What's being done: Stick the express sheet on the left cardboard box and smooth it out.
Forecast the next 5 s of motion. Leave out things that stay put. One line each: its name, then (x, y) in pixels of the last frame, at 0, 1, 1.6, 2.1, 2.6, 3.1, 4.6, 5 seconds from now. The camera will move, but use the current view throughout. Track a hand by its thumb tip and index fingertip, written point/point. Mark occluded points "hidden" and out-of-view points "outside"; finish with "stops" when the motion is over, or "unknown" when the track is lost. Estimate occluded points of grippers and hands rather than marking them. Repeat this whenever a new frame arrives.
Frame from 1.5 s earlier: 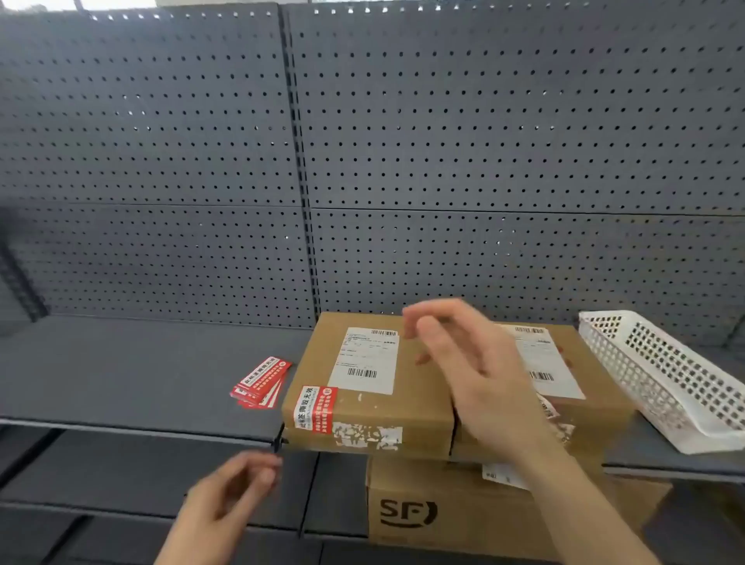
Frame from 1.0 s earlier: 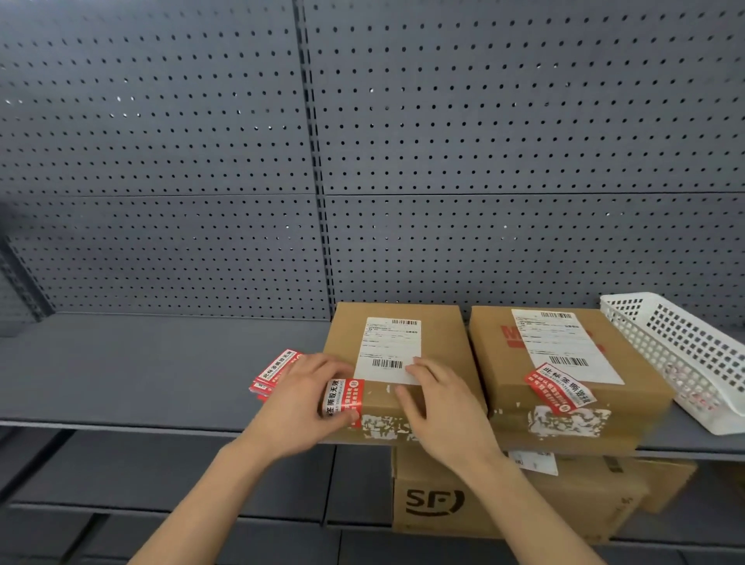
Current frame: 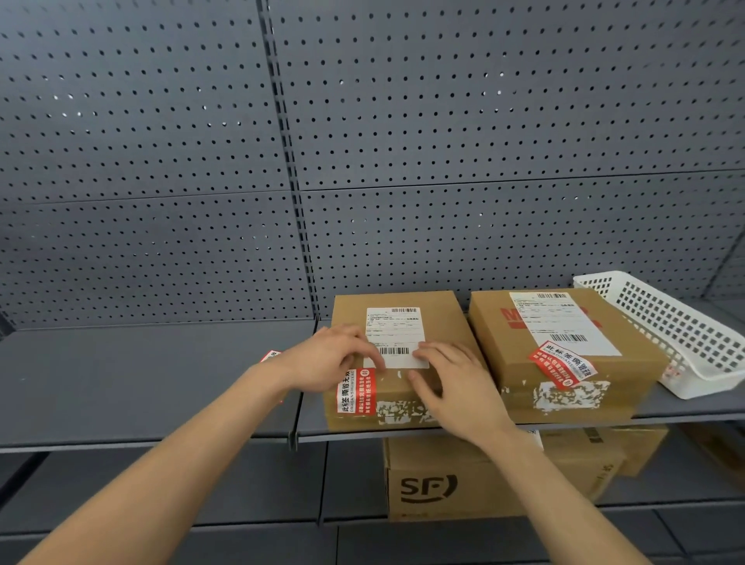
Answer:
red and white seal sticker: (357, 391) (361, 390) (358, 392) (352, 393) (350, 395) (342, 399) (345, 429) (365, 425)
left hand: (349, 354)/(383, 370) (343, 362)/(372, 374) (348, 361)/(360, 367) (340, 359)/(358, 362) (341, 356)/(358, 350) (289, 373)/(343, 370) (349, 415)/(345, 370) (351, 416)/(345, 371)
right hand: (412, 372)/(416, 356) (412, 370)/(417, 353) (412, 369)/(417, 348) (408, 370)/(415, 350) (358, 376)/(368, 372) (364, 375)/(369, 375) (376, 399)/(376, 400) (384, 384)/(385, 381)

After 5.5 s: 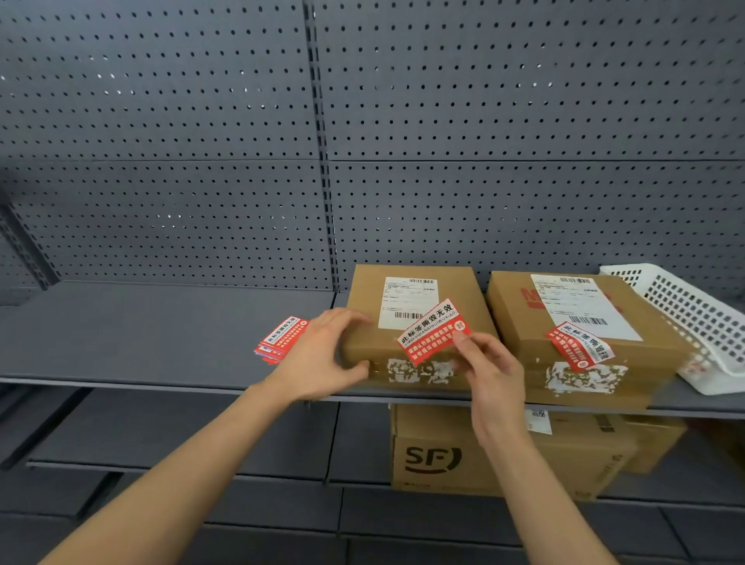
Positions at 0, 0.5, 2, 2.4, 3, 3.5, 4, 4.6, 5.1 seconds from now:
red and white seal sticker: (434, 332) (416, 380) (414, 373) stops
left hand: (369, 363)/(370, 323) (397, 362)/(388, 362) (395, 360)/(387, 355) (400, 364)/(387, 336) (398, 357)/(395, 332) (406, 369)/(388, 331) (405, 379)/(388, 331) (393, 380)/(376, 323) (392, 370)/(377, 324)
right hand: (459, 337)/(454, 340) (433, 397)/(429, 396) (424, 385)/(420, 393) (429, 372)/(454, 349) (429, 359)/(435, 335) (418, 369)/(435, 335) (423, 382)/(438, 334) (432, 384)/(446, 325) (438, 365)/(445, 324)

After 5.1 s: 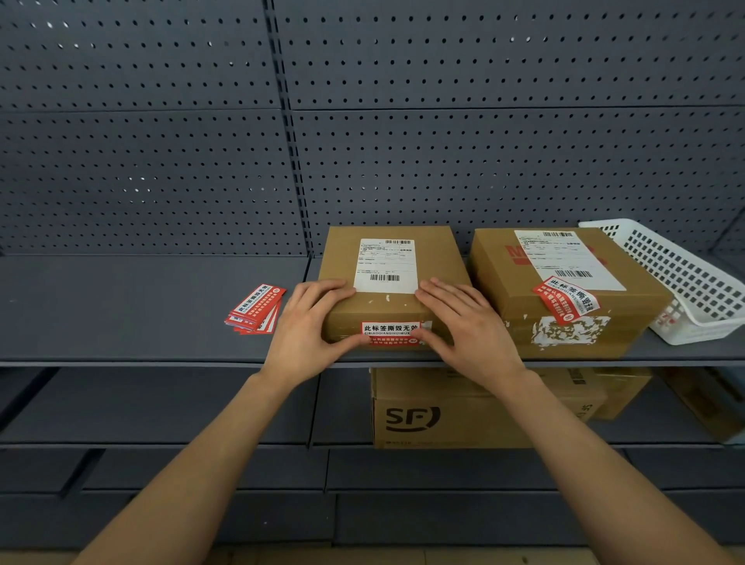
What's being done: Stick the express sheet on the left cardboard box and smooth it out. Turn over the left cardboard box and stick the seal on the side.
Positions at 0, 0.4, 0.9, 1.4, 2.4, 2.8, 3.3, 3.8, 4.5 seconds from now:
left hand: (368, 335)/(351, 288) (365, 322)/(351, 290) (384, 319)/(353, 293) (388, 342)/(353, 293) (391, 341)/(349, 293) (370, 343)/(350, 288) (368, 327)/(352, 291) (381, 336)/(352, 292) (319, 273)/(320, 284)
right hand: (415, 328)/(422, 286) (419, 320)/(422, 287) (402, 319)/(422, 291) (395, 340)/(424, 290) (406, 340)/(424, 289) (414, 338)/(423, 288) (420, 321)/(421, 288) (402, 337)/(423, 290) (461, 275)/(475, 271)

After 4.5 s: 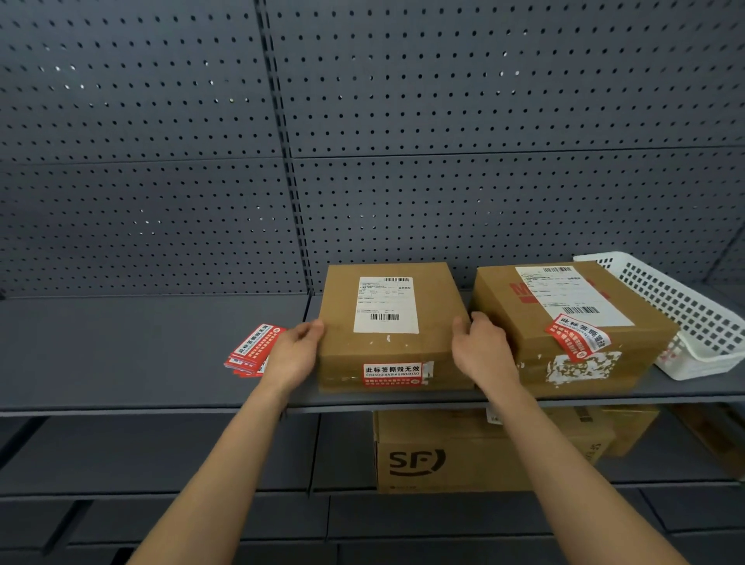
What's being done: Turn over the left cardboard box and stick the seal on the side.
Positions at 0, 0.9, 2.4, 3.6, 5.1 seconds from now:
flat brown cardboard box: (391, 326) (392, 277) (382, 335) stops
red and white seal sticker: hidden (398, 252) (383, 369) stops
left hand: (320, 314)/(321, 323) (250, 278)/(303, 293) (354, 333)/(389, 329) (390, 342)/(395, 333) (379, 343)/(396, 341)
right hand: (461, 314)/(475, 309) (516, 269)/(473, 269) (428, 323)/(426, 303) (427, 323)/(426, 303) (391, 374)/(398, 346)

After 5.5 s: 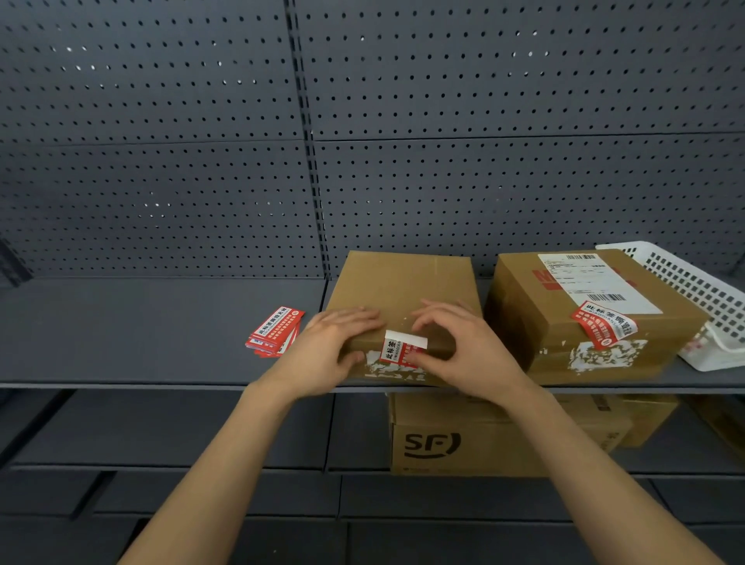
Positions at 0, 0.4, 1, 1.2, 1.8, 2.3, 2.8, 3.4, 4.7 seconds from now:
red and white seal sticker: (403, 350) (407, 362) (408, 374) (412, 377) (428, 372) (412, 363) (394, 377) (398, 370) (401, 364)
left hand: (362, 356)/(382, 314) (362, 348)/(384, 314) (362, 348)/(383, 314) (362, 348)/(383, 315) (363, 347)/(384, 314) (400, 355)/(391, 336) (380, 365)/(371, 340) (383, 362)/(374, 358) (384, 352)/(376, 349)
right hand: (410, 356)/(413, 332) (424, 366)/(418, 359) (427, 380)/(422, 377) (431, 383)/(424, 379) (443, 372)/(443, 363) (424, 371)/(423, 367) (415, 386)/(416, 383) (419, 381)/(422, 380) (420, 372)/(423, 376)

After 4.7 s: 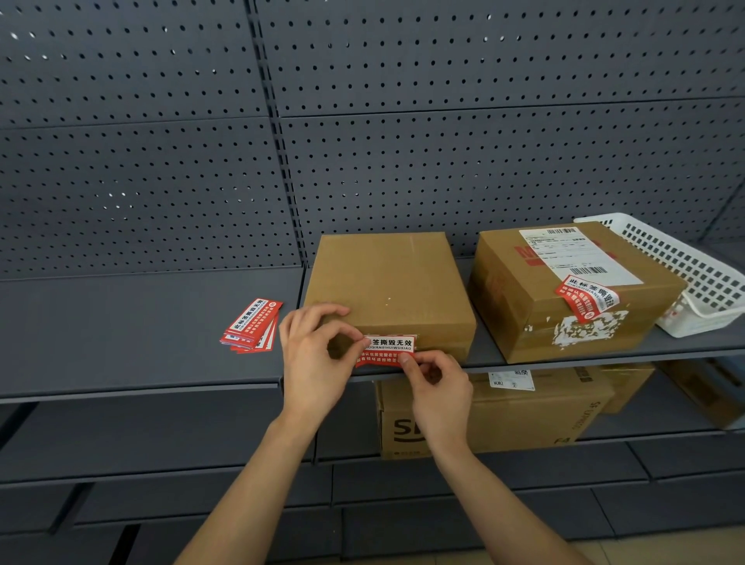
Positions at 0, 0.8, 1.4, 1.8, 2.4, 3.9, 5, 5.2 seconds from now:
left hand: (367, 340)/(359, 338) (368, 338)/(346, 312) (364, 335)/(352, 316) (361, 334)/(355, 315) (373, 347)/(354, 317) (373, 360)/(350, 317) (362, 361)/(347, 314) (360, 362)/(348, 313)
right hand: (405, 358)/(409, 361) (410, 352)/(446, 340) (389, 337)/(412, 300) (404, 336)/(413, 298) (387, 339)/(410, 300) (386, 356)/(415, 301) (405, 358)/(419, 297) (409, 358)/(417, 296)

